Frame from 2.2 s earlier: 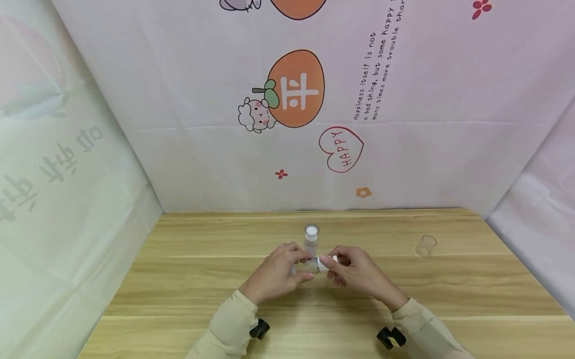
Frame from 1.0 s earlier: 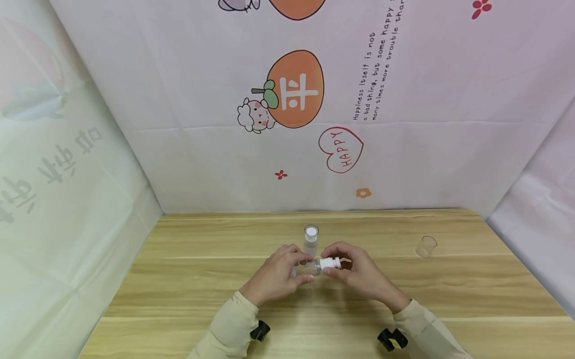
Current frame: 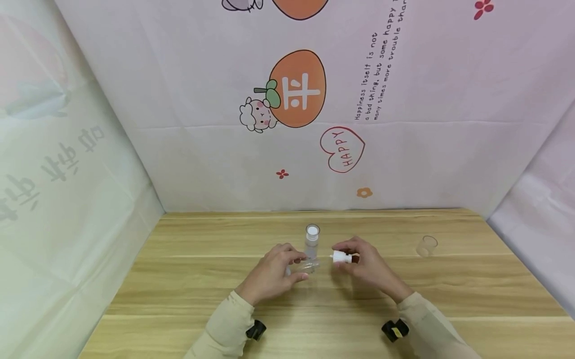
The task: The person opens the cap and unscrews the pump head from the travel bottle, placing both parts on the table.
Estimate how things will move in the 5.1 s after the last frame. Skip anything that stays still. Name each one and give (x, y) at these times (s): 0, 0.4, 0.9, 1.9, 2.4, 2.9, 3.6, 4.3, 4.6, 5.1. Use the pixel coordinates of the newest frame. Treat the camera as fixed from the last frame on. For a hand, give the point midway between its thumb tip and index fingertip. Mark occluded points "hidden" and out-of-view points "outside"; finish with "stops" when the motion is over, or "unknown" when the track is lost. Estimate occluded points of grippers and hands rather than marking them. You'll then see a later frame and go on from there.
clear travel bottle body: (303, 267) (303, 267) (303, 267) (301, 266) (298, 266) (295, 264) (284, 258) (260, 245) (252, 241) (235, 241)
left hand: (313, 268) (313, 269) (313, 268) (312, 268) (309, 267) (307, 266) (296, 258) (273, 244) (264, 238) (247, 236)
right hand: (340, 257) (342, 254) (345, 253) (346, 252) (345, 251) (346, 251) (349, 248) (346, 255) (344, 256) (341, 259)

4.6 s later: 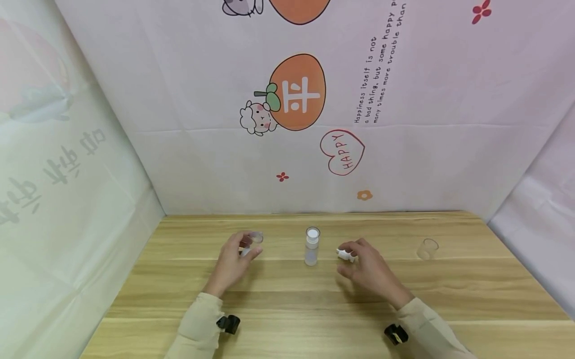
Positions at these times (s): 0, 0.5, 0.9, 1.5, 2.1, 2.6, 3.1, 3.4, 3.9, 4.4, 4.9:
clear travel bottle body: (252, 244) (235, 244) (229, 245) (219, 245) (211, 246) (210, 245) stops
left hand: (264, 241) (247, 239) (235, 238) (224, 239) (217, 240) (215, 240) (211, 241) (210, 241) (210, 241) (209, 232) (218, 225)
right hand: (344, 259) (342, 262) (340, 265) (337, 272) stops

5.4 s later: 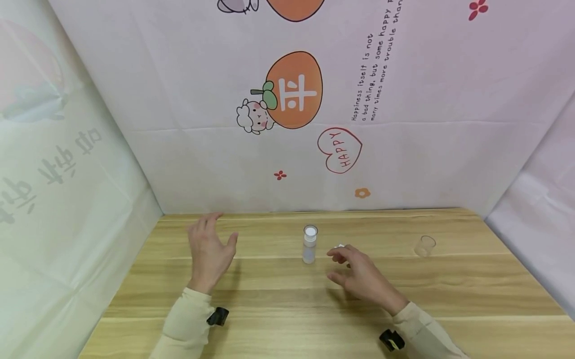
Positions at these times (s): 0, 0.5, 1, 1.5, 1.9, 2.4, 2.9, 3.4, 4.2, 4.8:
clear travel bottle with white pump: (309, 244) (309, 244) (309, 244) (309, 244) (309, 244) (309, 244) (310, 245) (310, 245) (304, 246) (297, 252)
clear plastic cap: (310, 232) (310, 232) (310, 232) (310, 232) (310, 232) (310, 232) (311, 233) (310, 233) (310, 239) (306, 248)
left hand: (236, 224) (256, 226) (276, 232) (292, 241) (303, 246) (311, 249) (317, 247) (319, 246) (313, 249) (303, 256)

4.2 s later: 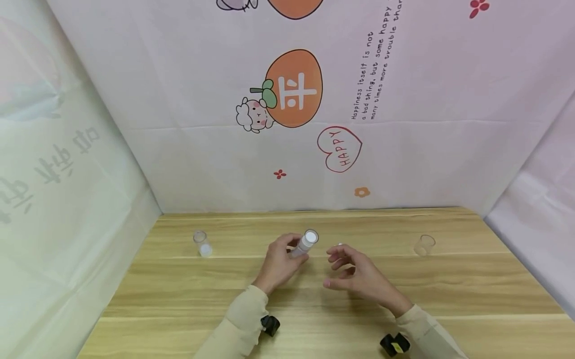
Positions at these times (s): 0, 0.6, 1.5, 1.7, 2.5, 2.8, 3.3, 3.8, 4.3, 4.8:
clear travel bottle with white pump: (304, 245) (297, 251) (299, 261) (300, 262) (304, 261) stops
clear plastic cap: (310, 238) (306, 247) (309, 257) (310, 258) (316, 259) (318, 258) stops
left hand: (312, 248) (303, 255) (302, 265) (303, 266) (308, 264) (309, 263) stops
right hand: (330, 268) (329, 269) (326, 265) (325, 264) (321, 258) (322, 258) (323, 257) stops

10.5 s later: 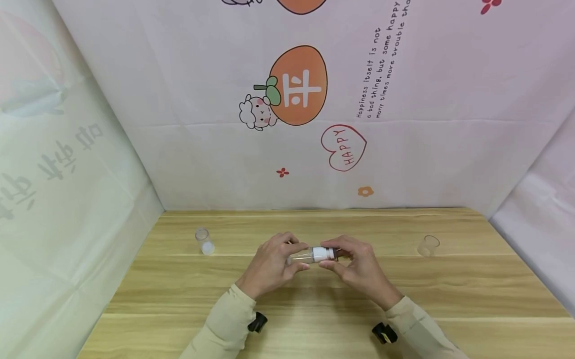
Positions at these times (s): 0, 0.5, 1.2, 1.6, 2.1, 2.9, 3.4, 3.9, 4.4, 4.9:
clear travel bottle with white pump: (310, 256) (310, 257) (307, 260) (304, 259) (299, 258) stops
clear plastic cap: (326, 254) (327, 255) (334, 257) (338, 255) (348, 251) (372, 245) (380, 245) stops
left hand: (316, 259) (316, 260) (313, 262) (310, 262) (304, 261) stops
right hand: (325, 256) (327, 257) (329, 259) (333, 257) (343, 253) (363, 245) (373, 243) (378, 246) stops

